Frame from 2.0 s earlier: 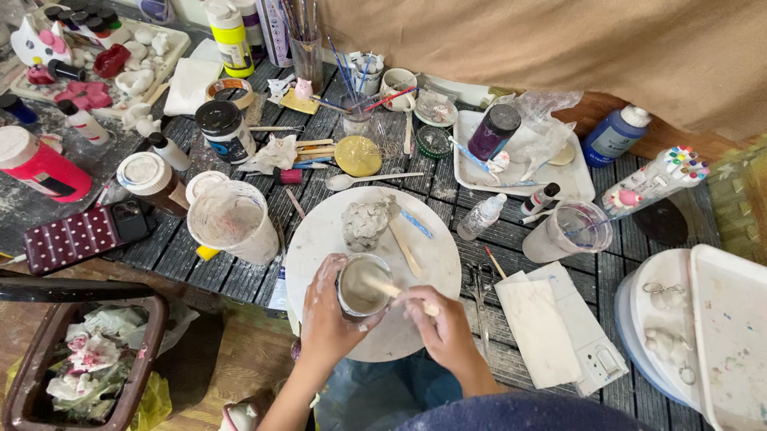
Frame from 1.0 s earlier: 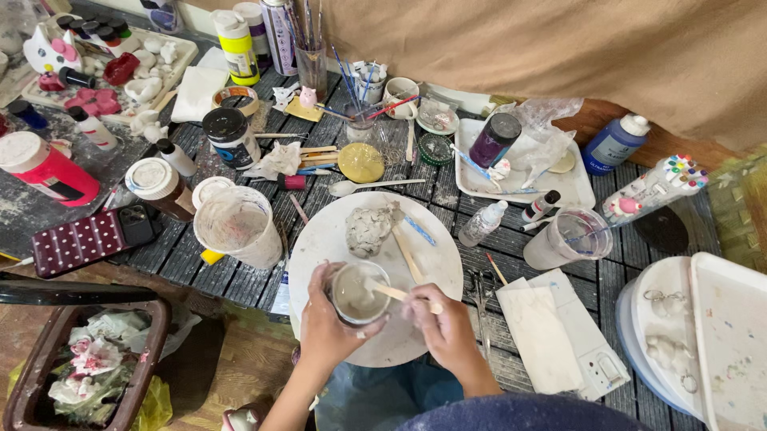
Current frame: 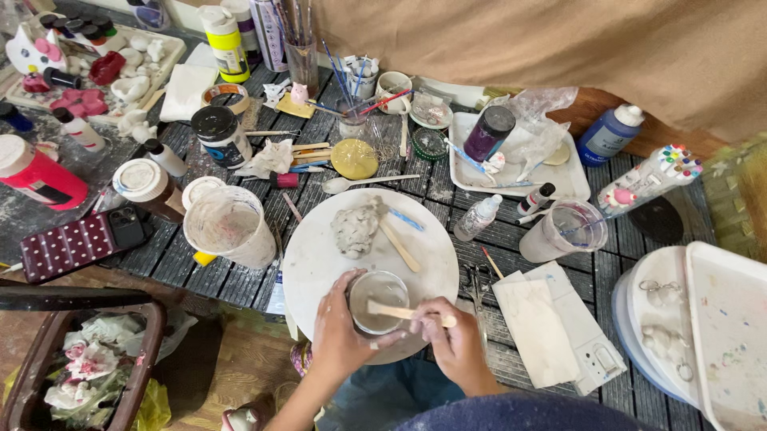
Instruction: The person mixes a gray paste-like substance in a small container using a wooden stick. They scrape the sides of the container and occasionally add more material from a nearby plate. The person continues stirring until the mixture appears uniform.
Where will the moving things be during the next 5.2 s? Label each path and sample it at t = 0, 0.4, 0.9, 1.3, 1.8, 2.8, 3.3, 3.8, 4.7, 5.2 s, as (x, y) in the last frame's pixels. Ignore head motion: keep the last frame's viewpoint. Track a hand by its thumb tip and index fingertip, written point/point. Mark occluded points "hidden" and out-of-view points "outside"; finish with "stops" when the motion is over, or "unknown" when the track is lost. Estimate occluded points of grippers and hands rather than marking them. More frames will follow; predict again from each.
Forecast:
small clear cup of gray paste: (379, 303) (387, 305) (385, 306) (386, 307) (385, 307) (384, 308) (384, 307) (383, 308) (360, 302) (360, 302)
flat wooden stick: (411, 314) (421, 315) (416, 317) (426, 311) (419, 308) (419, 322) (424, 311) (410, 323) (354, 329) (338, 324)
flat wooden stick: (399, 244) (399, 244) (399, 244) (399, 244) (399, 244) (399, 244) (399, 244) (399, 244) (398, 238) (444, 250)
left hand: (400, 337)/(354, 271) (405, 333)/(357, 279) (404, 335)/(356, 279) (406, 336)/(356, 280) (404, 333)/(356, 279) (404, 333)/(356, 278) (403, 333)/(357, 278) (405, 334)/(356, 275) (361, 334)/(360, 322) (348, 322)/(350, 306)
right hand: (429, 314)/(421, 312) (439, 324)/(430, 326) (434, 322)/(427, 321) (445, 309)/(437, 318) (438, 314)/(430, 312) (433, 308)/(426, 323) (440, 293)/(429, 308) (420, 332)/(418, 328) (410, 253)/(409, 238) (465, 260)/(464, 253)

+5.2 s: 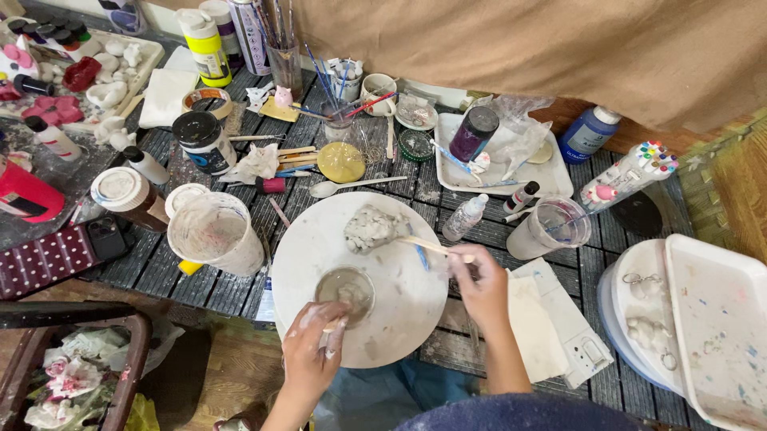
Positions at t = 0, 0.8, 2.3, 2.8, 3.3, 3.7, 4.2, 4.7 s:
flat wooden stick: (331, 326) (311, 312) (320, 322) (321, 319) (316, 320) (315, 333) (322, 330) (324, 334)
flat wooden stick: (434, 248) (391, 297) (389, 303) (383, 311) (390, 323) (374, 323) (380, 322) (408, 320)
left hand: (341, 322)/(343, 307) (318, 308)/(317, 303) (324, 320)/(326, 316) (326, 316)/(322, 313) (319, 315)/(316, 311) (316, 334)/(317, 330) (329, 332)/(325, 327) (334, 329)/(329, 331)
right hand: (455, 258)/(453, 251) (436, 312)/(421, 311) (432, 325)/(419, 316) (405, 326)/(402, 321) (436, 354)/(422, 341) (405, 356)/(400, 348) (403, 341)/(400, 337) (449, 340)/(437, 332)

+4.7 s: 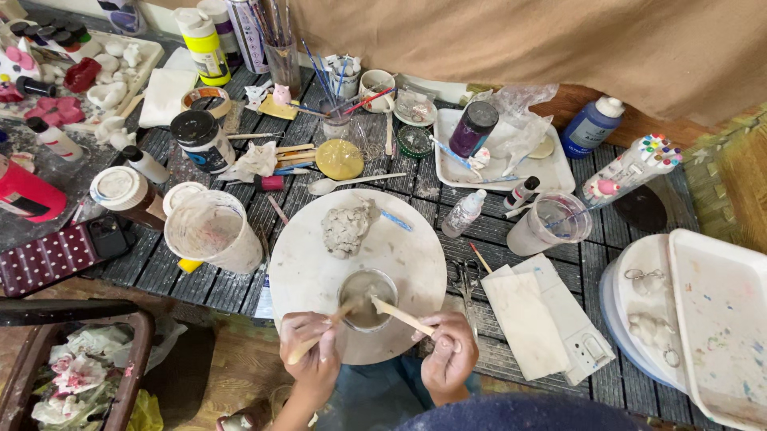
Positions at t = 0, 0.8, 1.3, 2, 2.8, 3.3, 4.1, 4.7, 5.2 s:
flat wooden stick: (321, 332) (327, 317) stops
flat wooden stick: (405, 317) (381, 323) (414, 313) (406, 308) (403, 304) (405, 299) (407, 303) (408, 300) (408, 309)
left hand: (332, 326)/(326, 328) (323, 305)/(309, 315) (298, 327)/(298, 317) (300, 333)/(299, 318) (308, 328)/(307, 312) stops
right hand: (447, 337)/(435, 329) (407, 363)/(406, 356) (448, 329)/(442, 320) (434, 314)/(421, 311) (436, 308)/(423, 307) (431, 304)/(418, 299) (429, 303)/(413, 304) (433, 308)/(417, 303) (434, 306)/(416, 309)

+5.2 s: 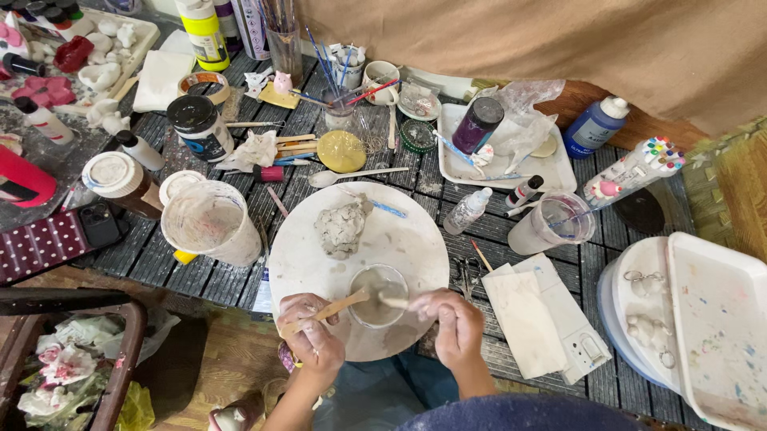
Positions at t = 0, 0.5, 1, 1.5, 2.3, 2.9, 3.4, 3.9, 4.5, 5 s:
flat wooden stick: (412, 305) (407, 307) (404, 305) (403, 295) (406, 292) (434, 286) (437, 292) (445, 292) (439, 293) (461, 296)
right hand: (439, 303)/(420, 305) (430, 303)/(415, 303) (431, 304)/(418, 303) (428, 304)/(417, 303) (428, 298)/(417, 302) (495, 293)/(474, 293) (488, 285)/(468, 291) (511, 282)/(489, 288) (475, 292)/(466, 289) (495, 299)/(489, 297)

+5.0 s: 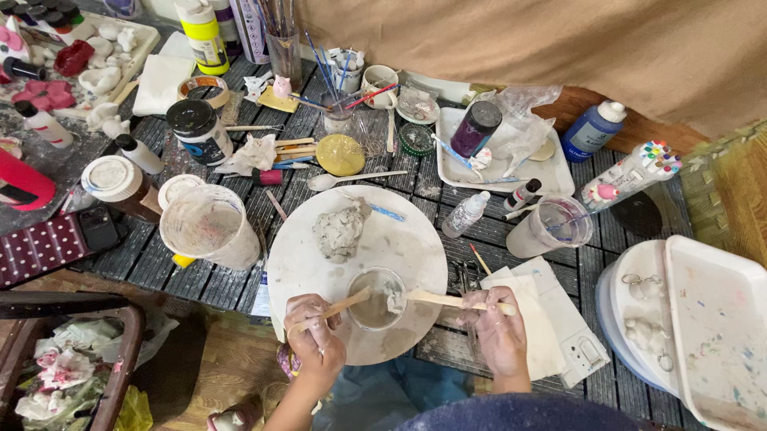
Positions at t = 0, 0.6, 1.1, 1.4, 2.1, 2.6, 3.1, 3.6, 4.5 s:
flat wooden stick: (331, 311) (310, 306) (323, 306) (324, 317) (351, 330) (324, 305) (305, 316) (316, 302) (316, 302)
flat wooden stick: (460, 302) (467, 303) (429, 321) (399, 312) (413, 304) (401, 319) (445, 299) (397, 307) (398, 309)
left hand: (316, 317)/(317, 307) (285, 308)/(284, 300) (310, 301)/(312, 304) (308, 318)/(321, 321) (355, 346)/(357, 334) (301, 307)/(303, 297) (306, 317)/(315, 322) (330, 332)/(325, 305) (346, 336)/(328, 297)
right hand: (494, 305)/(488, 302) (511, 303)/(491, 302) (459, 333)/(447, 331) (421, 349)/(415, 347) (438, 340)/(430, 334) (417, 357)/(415, 355) (467, 311)/(462, 299) (417, 312)/(410, 304) (403, 306)/(398, 297)

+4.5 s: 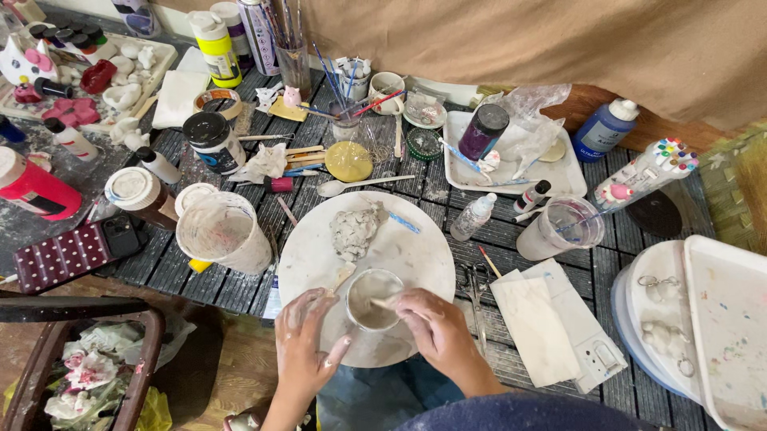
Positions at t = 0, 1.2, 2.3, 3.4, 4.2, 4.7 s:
flat wooden stick: (401, 310) (395, 317) (402, 317) (426, 321) (420, 316) (472, 305)
left hand: (352, 337)/(333, 298) (392, 331)/(340, 285) (394, 328)/(342, 288) (398, 340)/(350, 288) (400, 331)/(349, 284) (399, 330)/(343, 283)
right hand: (407, 307)/(401, 298) (413, 330)/(408, 328) (422, 321)/(412, 318) (440, 331)/(429, 329) (449, 332)/(438, 323) (508, 314)/(496, 309)

